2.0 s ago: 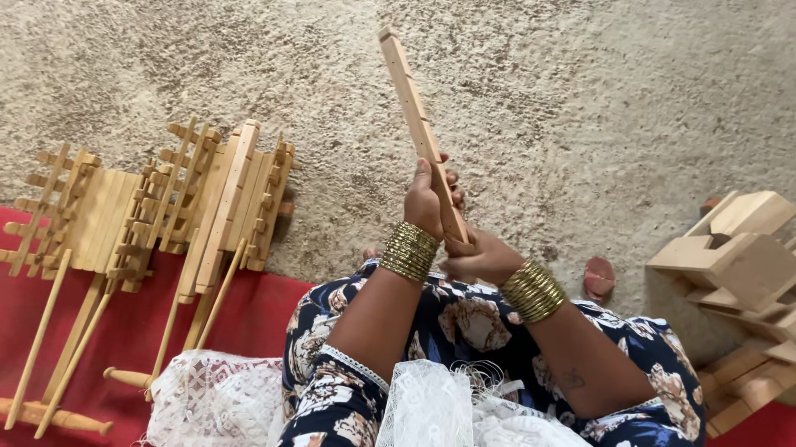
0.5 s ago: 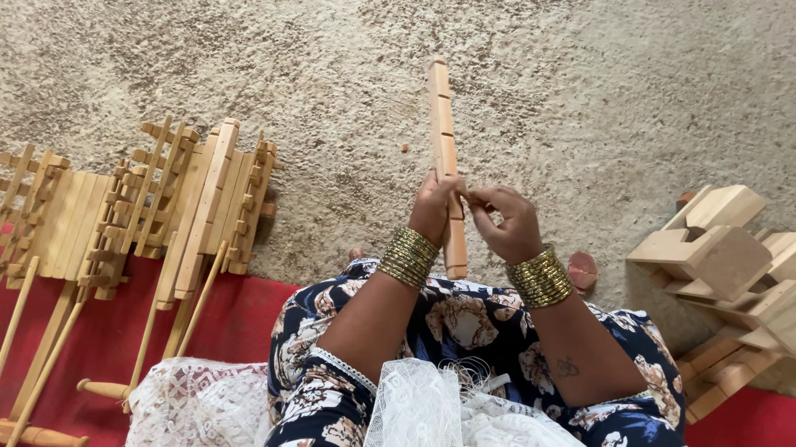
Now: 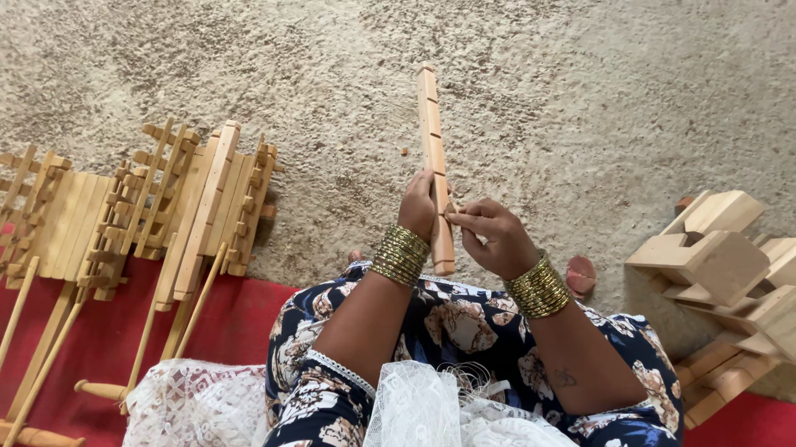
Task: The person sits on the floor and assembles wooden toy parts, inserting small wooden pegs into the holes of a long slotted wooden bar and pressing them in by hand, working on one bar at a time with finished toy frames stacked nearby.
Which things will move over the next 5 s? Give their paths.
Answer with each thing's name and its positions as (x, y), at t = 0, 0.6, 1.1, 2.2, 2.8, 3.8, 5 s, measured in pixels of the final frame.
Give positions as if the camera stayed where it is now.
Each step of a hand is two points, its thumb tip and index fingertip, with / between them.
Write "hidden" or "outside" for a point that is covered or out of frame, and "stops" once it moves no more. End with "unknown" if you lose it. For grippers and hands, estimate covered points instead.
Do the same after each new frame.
long grooved wooden bar: (435, 169) (459, 185) (460, 185) (488, 213) (480, 209) (503, 228) (457, 188)
small folded sandpaper piece: (449, 211) (466, 191) (479, 190) (500, 181) (497, 176) (541, 166) (458, 193)
left hand: (428, 180)/(438, 175) (458, 196)/(455, 182) (457, 200)/(461, 201) (480, 213)/(485, 223) (473, 213)/(480, 204) (494, 237)/(511, 212) (449, 187)/(464, 200)
right hand: (462, 228)/(448, 216) (478, 204)/(471, 196) (487, 199)/(481, 194) (504, 188)/(499, 175) (508, 186)/(499, 175) (548, 170)/(539, 163) (465, 197)/(459, 196)

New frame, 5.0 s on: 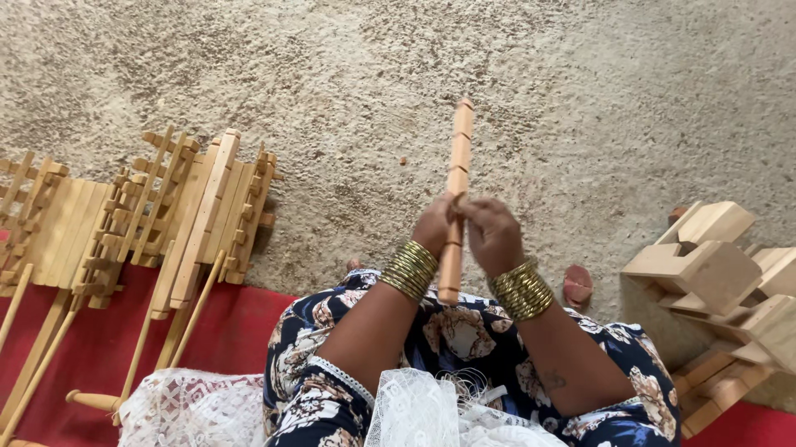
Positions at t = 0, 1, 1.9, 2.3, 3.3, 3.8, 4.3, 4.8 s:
long grooved wooden bar: (456, 199) (424, 192) (457, 203) (453, 202) (456, 199) (443, 189) (425, 186) (472, 215)
small folded sandpaper piece: (458, 204) (438, 227) (461, 209) (453, 206) (468, 200) (449, 220) (431, 236) (480, 183)
left hand: (448, 198)/(463, 211) (420, 187)/(434, 190) (459, 211)/(455, 216) (444, 209)/(445, 203) (459, 214)/(448, 193) (444, 189)/(443, 185) (412, 172)/(433, 188) (459, 212)/(475, 219)
right hand: (465, 208)/(458, 207) (450, 237)/(441, 235) (470, 210)/(463, 208) (462, 216)/(455, 213) (477, 210)/(466, 203) (454, 232)/(443, 231) (443, 251)/(432, 257) (490, 195)/(480, 185)

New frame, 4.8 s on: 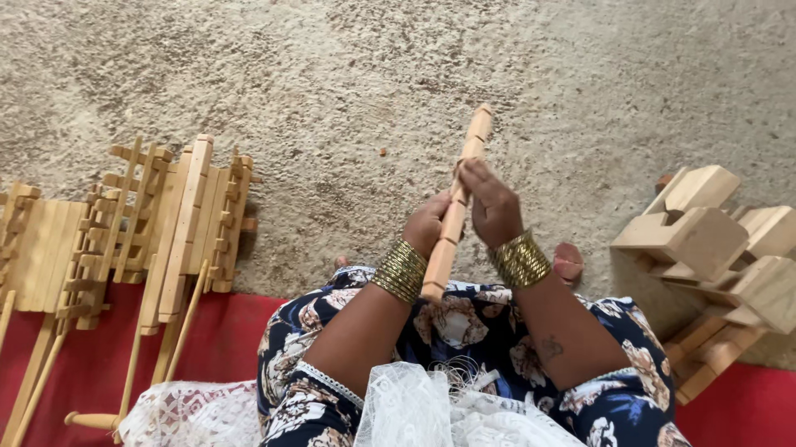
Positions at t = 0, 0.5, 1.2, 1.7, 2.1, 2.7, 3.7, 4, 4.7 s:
long grooved wooden bar: (458, 201) (444, 183) (507, 209) (560, 233) (490, 145) (363, 141) (363, 140) (389, 136) (395, 134)
small folded sandpaper piece: (461, 169) hidden hidden hidden (480, 187) (434, 225) (416, 258) (428, 235) (426, 238)
left hand: (444, 199)/(461, 204) (450, 196)/(448, 190) (493, 271)/(488, 209) (500, 271)/(503, 254) (443, 194)/(460, 198) (362, 149)/(387, 150) (353, 159)/(397, 169) (386, 158)/(412, 172) (391, 169)/(423, 173)
right hand: (472, 179)/(461, 171) (436, 208)/(440, 172) (511, 163)/(513, 151) (691, 141)/(672, 154) (463, 177)/(464, 176) (418, 240)/(428, 244) (427, 268)/(432, 264) (408, 252)/(414, 253) (412, 262)/(417, 260)

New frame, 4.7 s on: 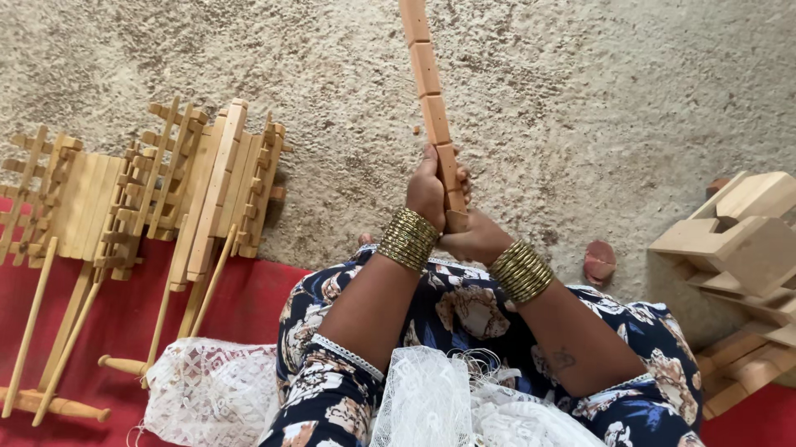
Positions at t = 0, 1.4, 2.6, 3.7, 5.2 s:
long grooved wooden bar: (434, 112) (502, 172) (562, 239) (543, 227) (422, 145)
small folded sandpaper piece: (455, 222) hidden hidden hidden (488, 258)
left hand: (426, 148)/(458, 155) (494, 186)/(504, 192) (547, 272)/(563, 250) (521, 272)/(534, 235) (402, 147)/(444, 149)
right hand: (438, 245)/(443, 243) (491, 168)/(542, 130) (687, 132)/(682, 148) (602, 140)/(595, 148) (472, 273)/(477, 266)

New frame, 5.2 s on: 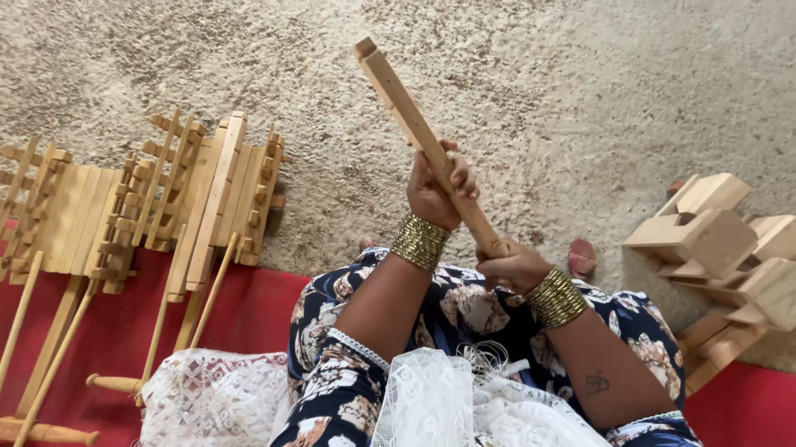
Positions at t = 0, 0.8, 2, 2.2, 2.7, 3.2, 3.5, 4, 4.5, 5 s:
long grooved wooden bar: (430, 149) (465, 140) (513, 198) (527, 204) (514, 199) (553, 250) (512, 208) (552, 239) (588, 281) (512, 187)
small folded sandpaper piece: (490, 253) (474, 243) hidden hidden hidden hidden (521, 184) hidden hidden hidden
left hand: (416, 150)/(453, 151) (455, 168)/(473, 177) (503, 205)/(512, 215) (516, 216)/(519, 229) (515, 236)/(513, 213) (533, 295)/(544, 252) (515, 247)/(519, 213) (539, 294)/(541, 261) (571, 351)/(570, 311) (518, 241)/(520, 245)
right hand: (476, 267)/(480, 261) (454, 256)/(462, 258) (512, 190)/(533, 164) (530, 179)/(557, 159) (523, 185)/(537, 157) (649, 161)/(621, 157) (524, 184)/(532, 166) (602, 165)/(585, 154) (643, 185)/(632, 170) (504, 205)/(506, 197)

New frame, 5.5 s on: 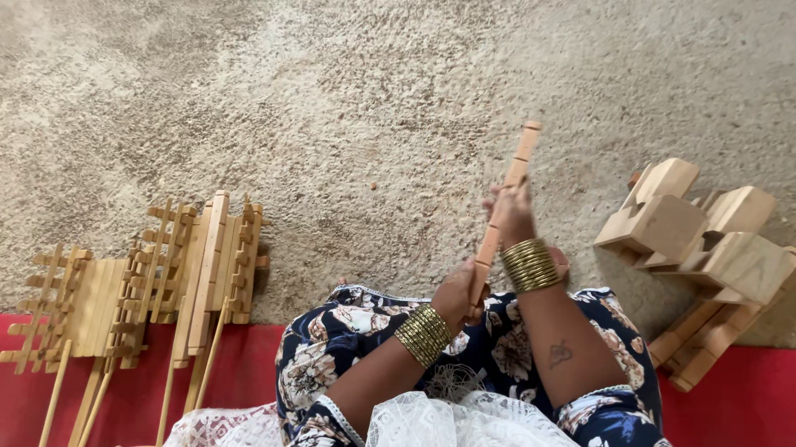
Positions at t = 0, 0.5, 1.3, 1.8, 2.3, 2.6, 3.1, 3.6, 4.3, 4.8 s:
long grooved wooden bar: (499, 221) (451, 189) (437, 195) (373, 179) (423, 186) (412, 191) (400, 185) (435, 196) (450, 206) (446, 210)
small folded sandpaper piece: hidden hidden (444, 223) (437, 226) (433, 229) (424, 247) (421, 260) (462, 215) (452, 218) (447, 216)
left hand: (470, 260)/(484, 279) (435, 229)/(452, 240) (430, 225)/(445, 228) (370, 195)/(394, 193) (412, 204)/(435, 206) (404, 203)/(428, 212) (406, 203)/(408, 192) (434, 211)/(436, 196) (441, 218)/(445, 208) (440, 215)/(445, 202)
right hand: (509, 191)/(526, 174) (448, 227)/(464, 205) (435, 227)/(445, 205) (436, 234)/(433, 227) (434, 231)/(434, 230) (428, 240)/(425, 245) (427, 243)/(424, 247) (467, 218)/(461, 206) (455, 218)/(452, 210) (452, 217)/(450, 212)

